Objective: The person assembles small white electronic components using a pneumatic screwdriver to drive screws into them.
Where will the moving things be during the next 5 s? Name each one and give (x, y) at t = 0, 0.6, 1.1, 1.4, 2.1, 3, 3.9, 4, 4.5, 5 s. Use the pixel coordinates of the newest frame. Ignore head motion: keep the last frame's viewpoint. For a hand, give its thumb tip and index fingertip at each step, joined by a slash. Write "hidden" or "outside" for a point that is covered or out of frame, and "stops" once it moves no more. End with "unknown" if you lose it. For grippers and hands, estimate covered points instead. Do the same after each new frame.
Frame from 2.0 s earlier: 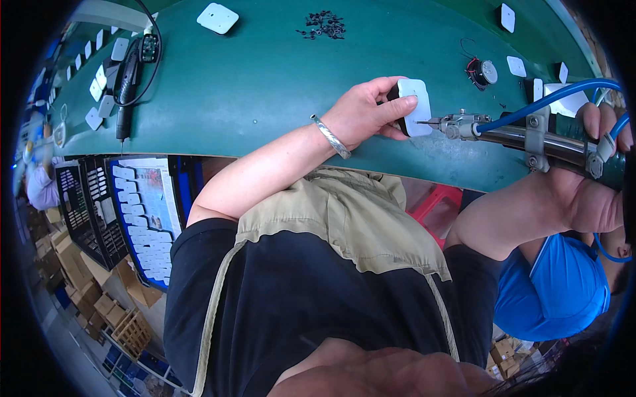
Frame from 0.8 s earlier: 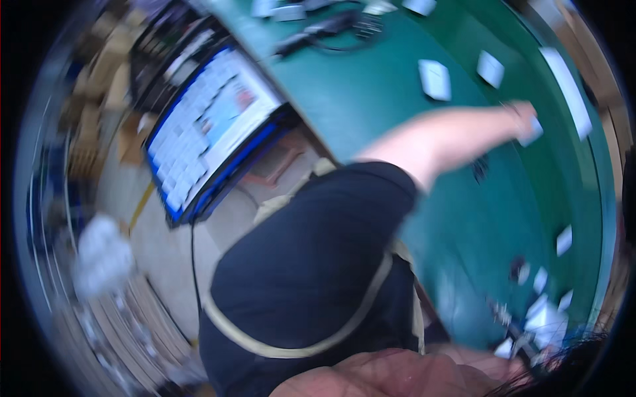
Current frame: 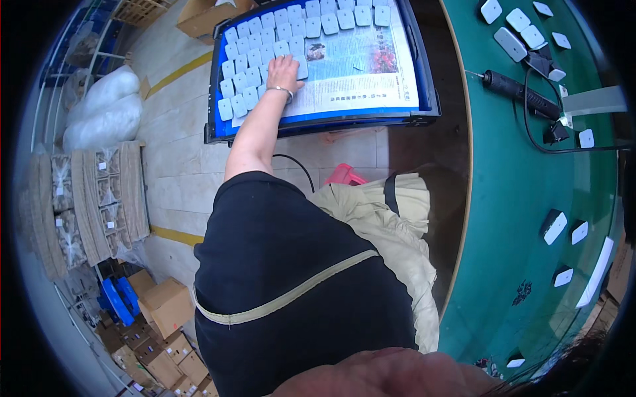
small white and black component: (297, 67) (439, 107) (495, 312) (493, 310) (476, 343) (484, 323) (479, 347) (479, 347) (482, 331) (476, 347)
left hand: (307, 82)/(304, 65) (433, 139)/(445, 118) (483, 311)/(498, 316) (486, 315)/(505, 309) (474, 355)/(485, 344) (487, 332)/(493, 322) (485, 353)/(485, 345) (485, 354)/(486, 346) (487, 340)/(491, 327) (482, 354)/(484, 345)
right hand: (585, 324)/(591, 312) outside outside unknown

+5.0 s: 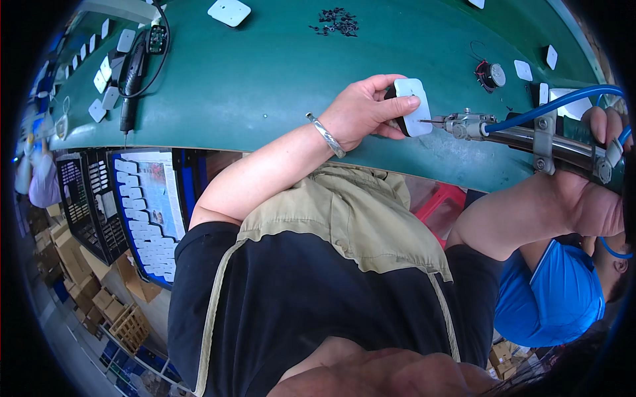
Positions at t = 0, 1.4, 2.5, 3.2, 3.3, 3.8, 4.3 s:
green pneumatic screwdriver with blue hoses: (561, 148) (582, 156) (573, 132) (571, 136) (571, 137) (573, 136) (569, 148)
small white and black component: (411, 107) outside hidden hidden hidden hidden hidden
small white and black component: (477, 3) (477, 3) (438, 77) (448, 116) (448, 115) (403, 99) (422, 112)
left hand: (420, 99)/(421, 88) outside (430, 86)/(433, 73) (446, 122)/(450, 106) (447, 121)/(450, 105) (406, 100)/(410, 85) (419, 110)/(427, 93)

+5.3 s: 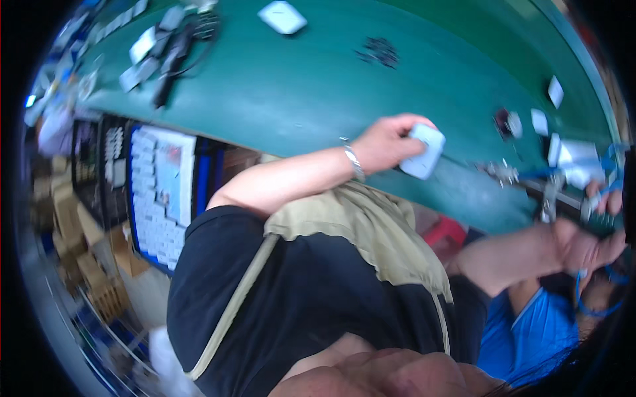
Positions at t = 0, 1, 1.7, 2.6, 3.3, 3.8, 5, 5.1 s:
green pneumatic screwdriver with blue hoses: (564, 197) (561, 199) (564, 191) (550, 197) (569, 225) (573, 226) (567, 191) (567, 191)
small white and black component: (422, 151) (444, 143) (420, 130) (448, 149) (444, 11) outside hidden hidden
small white and black component: (555, 91) (555, 91) (555, 91) (555, 91) (555, 91) (555, 91) (440, 162) (441, 163)
left hand: (426, 147)/(438, 130) (442, 140)/(449, 125) (421, 128)/(423, 111) (450, 142)/(454, 128) (451, 13)/outside (535, 66)/(522, 39) (447, 162)/(449, 149) (449, 163)/(450, 150)

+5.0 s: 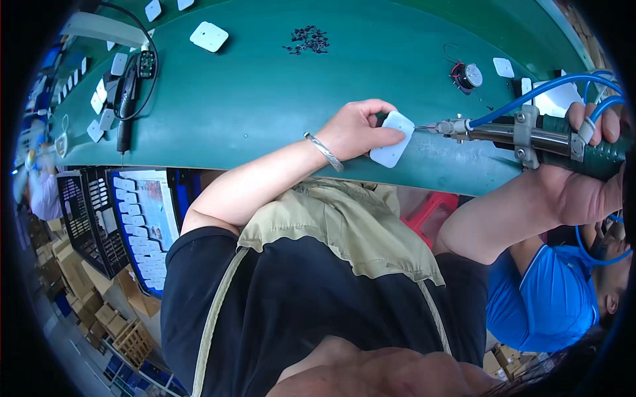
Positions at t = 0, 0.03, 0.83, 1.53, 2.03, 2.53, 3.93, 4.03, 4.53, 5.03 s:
green pneumatic screwdriver with blue hoses: (545, 140) (544, 140) (528, 127) (541, 153) (542, 161) (540, 165) (540, 164) (533, 162) (550, 198) (531, 175)
small white and black component: (392, 139) (393, 140) (408, 136) (405, 142) (397, 127) (405, 125) (415, 128) (413, 125) (385, 83) outside
left hand: (405, 137)/(406, 122) (407, 138)/(407, 123) (426, 135)/(424, 120) (420, 143)/(418, 126) (406, 125)/(407, 110) (412, 120)/(416, 111) (420, 124)/(419, 110) (421, 124)/(419, 109) (393, 71)/(393, 60) outside

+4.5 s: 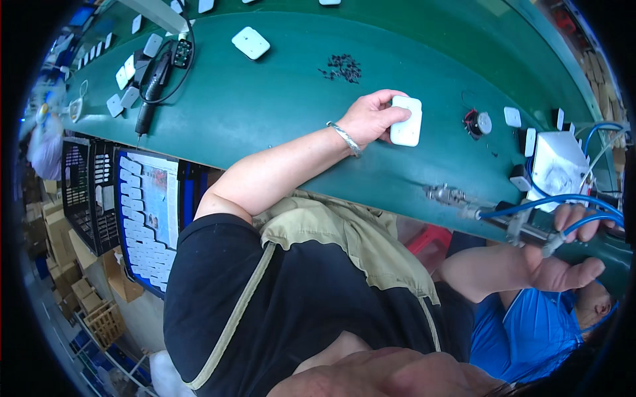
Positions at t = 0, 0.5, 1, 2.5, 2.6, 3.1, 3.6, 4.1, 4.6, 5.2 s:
green pneumatic screwdriver with blue hoses: (537, 236) (523, 215) hidden (540, 202) (537, 196) (531, 183) (524, 195) (525, 197) (528, 205) (537, 216)
small white and black component: (404, 120) (406, 9) (365, 5) stops
small white and black component: hidden hidden hidden (372, 144) (373, 148) (378, 155) (405, 175) (407, 175) (398, 154) (394, 152)
left hand: (413, 110)/(414, 99) (409, 11)/(402, 3) (182, 206)/(172, 206) (364, 160)/(383, 143) (367, 161)/(386, 140) (382, 164)/(386, 134) (419, 181)/(418, 160) (421, 185)/(423, 160) (415, 159)/(411, 141) (409, 159)/(410, 142)
right hand: (599, 285)/(615, 228) (591, 148)/(579, 96) (449, 8)/outside (600, 230)/(608, 180) (600, 228)/(607, 177) (622, 210)/(621, 158) (629, 214)/(623, 161) (624, 200)/(616, 158) (625, 203)/(617, 159) (614, 219)/(618, 180)

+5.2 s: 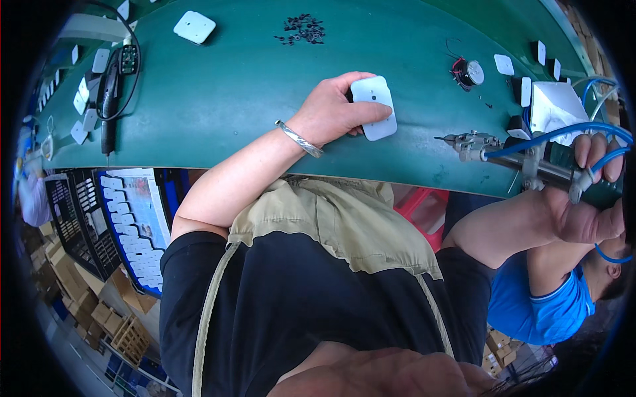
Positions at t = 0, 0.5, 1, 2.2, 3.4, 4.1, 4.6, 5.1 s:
green pneumatic screwdriver with blue hoses: (555, 174) (554, 183) hidden (575, 182) (585, 191) (563, 188) (559, 184) (576, 194)
small white and black component: (374, 107) (389, 118) (408, 121) (375, 112) (365, 111) (373, 118) stops
left hand: (393, 113)/(391, 93) (407, 124)/(405, 104) (423, 128)/(417, 108) (386, 121)/(391, 98) (380, 119)/(385, 96) (388, 125)/(394, 104) stops

